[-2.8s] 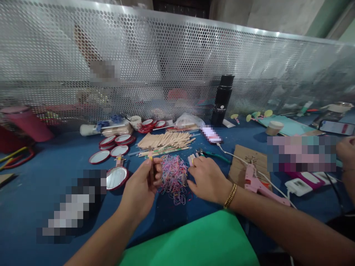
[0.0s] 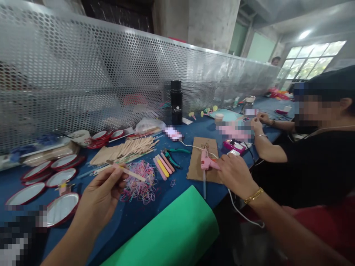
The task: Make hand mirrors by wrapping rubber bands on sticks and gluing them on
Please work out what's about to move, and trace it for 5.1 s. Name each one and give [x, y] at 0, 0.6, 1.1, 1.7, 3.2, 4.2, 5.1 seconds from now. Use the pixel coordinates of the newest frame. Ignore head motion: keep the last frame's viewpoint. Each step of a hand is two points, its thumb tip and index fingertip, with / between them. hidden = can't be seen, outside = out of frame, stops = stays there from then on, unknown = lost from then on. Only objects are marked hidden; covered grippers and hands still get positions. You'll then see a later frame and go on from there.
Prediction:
wooden craft stick with yellow band: [128, 171] [130, 171] [132, 176] [134, 179] [137, 181] [131, 178] [138, 181]
pink hot glue gun: [207, 161] [213, 155] [183, 168] [171, 180] stops
left hand: [125, 170]/[121, 168] [128, 173]/[124, 169] [129, 173]/[126, 171] [130, 175]/[130, 175] [134, 175]/[131, 176] [126, 174]/[124, 173] [134, 176]/[132, 177]
right hand: [219, 168]/[219, 168] [223, 163]/[222, 158] [187, 176]/[185, 191] [176, 183]/[164, 194] [174, 185]/[166, 197] [173, 185]/[172, 201] [175, 185]/[171, 197]

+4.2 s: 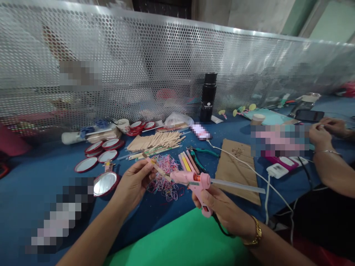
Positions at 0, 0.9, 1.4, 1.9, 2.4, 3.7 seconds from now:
wooden craft stick with yellow band: [159, 169] [165, 173] [164, 172] [164, 172] [162, 171] [157, 167]
pink hot glue gun: [196, 183] [197, 180] [196, 182] [198, 179] [197, 179] [230, 188]
left hand: [155, 164]/[153, 162] [161, 168]/[159, 168] [161, 168]/[159, 168] [161, 169]/[159, 167] [157, 164]/[154, 163] [150, 161]/[150, 160]
right hand: [200, 189]/[196, 204] [203, 188]/[195, 199] [203, 189]/[195, 201] [205, 187]/[193, 196] [204, 188]/[193, 196] [238, 192]/[233, 178]

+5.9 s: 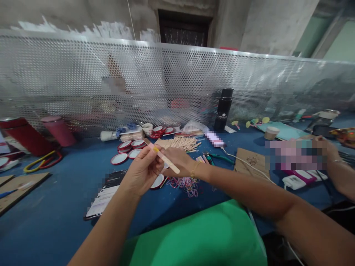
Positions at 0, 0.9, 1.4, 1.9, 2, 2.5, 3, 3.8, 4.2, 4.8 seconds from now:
wooden craft stick with yellow band: [164, 157] [174, 159] [151, 157] [151, 155] [153, 155] [140, 149] [139, 150] [163, 156] [174, 162] [172, 160]
red-rimmed round mirror with stick handle: hidden [202, 176] [178, 164] [149, 168] [142, 169] stops
red-rimmed round mirror: [158, 181] [158, 181] [158, 181] [158, 181] [158, 181] [152, 182] [150, 182] [186, 169] [195, 165] [196, 165]
left hand: [158, 151]/[159, 149] [173, 155]/[170, 153] [148, 147]/[147, 148] [144, 145]/[144, 144] [147, 145]/[146, 144] [134, 138]/[132, 141] [131, 135]/[131, 140] [157, 149]/[156, 148] [172, 156]/[169, 154] [169, 154]/[166, 153]

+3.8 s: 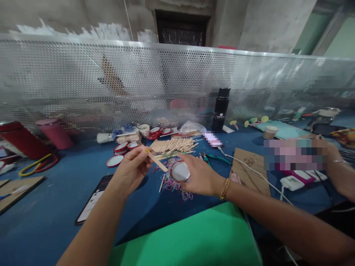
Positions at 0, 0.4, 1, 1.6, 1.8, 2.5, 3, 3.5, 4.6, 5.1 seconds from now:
wooden craft stick with yellow band: [156, 160] [168, 165] [166, 163] [170, 163] [170, 162] [171, 162] [170, 162] [171, 162] [175, 158] [181, 156]
red-rimmed round mirror: [180, 172] [189, 168] [189, 168] [184, 176] [184, 176] [184, 176] [184, 175] [184, 175] [186, 173] [190, 172]
left hand: [149, 152]/[149, 151] [166, 159]/[163, 157] [162, 157]/[160, 156] [170, 161]/[168, 162] [171, 162]/[169, 162] [171, 162]/[169, 164] [171, 163]/[169, 165] [172, 163]/[169, 165] [174, 161]/[175, 156] [190, 172]/[185, 166]
right hand: [182, 182]/[177, 158] [188, 178]/[187, 161] [187, 183]/[193, 157] [184, 194]/[188, 168] [184, 194]/[188, 170] [183, 194]/[188, 170] [182, 193]/[187, 170] [181, 192]/[186, 170] [183, 188]/[188, 166] [183, 184]/[191, 163]

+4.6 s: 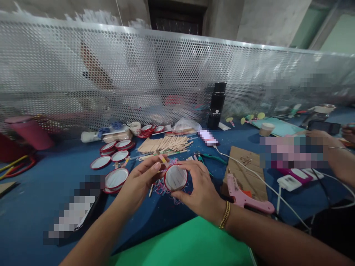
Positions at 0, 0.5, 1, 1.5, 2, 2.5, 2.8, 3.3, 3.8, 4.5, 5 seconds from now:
wooden craft stick with yellow band: [164, 160] [173, 157] [171, 158] [170, 157] [169, 157] [162, 154] [156, 154] [156, 155] [147, 164] [134, 177] [141, 197]
red-rimmed round mirror: [176, 178] [180, 177] [175, 179] [173, 179] [172, 180] [164, 176] [159, 172] [159, 172] [148, 166] [131, 199] hidden
left hand: [163, 164]/[165, 159] [181, 176]/[176, 169] [177, 173]/[173, 173] [175, 173]/[172, 174] [173, 173]/[172, 174] [167, 169]/[166, 169] [162, 166]/[161, 163] [162, 167]/[161, 163] [152, 162]/[150, 159] [138, 186]/[136, 173] unknown
right hand: [174, 194]/[179, 169] [173, 190]/[182, 166] [169, 201]/[181, 165] [174, 197]/[183, 164] [175, 196]/[183, 165] [178, 191]/[184, 165] [180, 189]/[183, 165] [180, 189]/[183, 165] [184, 182]/[186, 163] [178, 183]/[175, 184] [147, 200]/[153, 200]

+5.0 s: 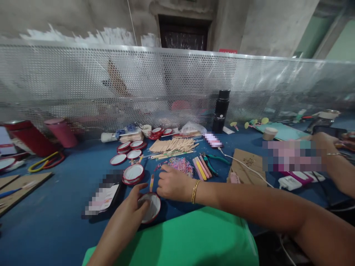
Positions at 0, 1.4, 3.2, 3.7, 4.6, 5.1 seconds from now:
green-handled cutting pliers: [212, 162] [212, 162] [168, 160] [183, 156] [180, 166] [180, 166]
short thin wooden stick: hidden [191, 158] [153, 157] [156, 149] [164, 152] [166, 152]
right hand: [160, 191]/[164, 191] [196, 155]/[196, 155] [172, 162]/[172, 155] [175, 175]/[173, 169] [179, 181]/[177, 171] [178, 180]/[180, 164]

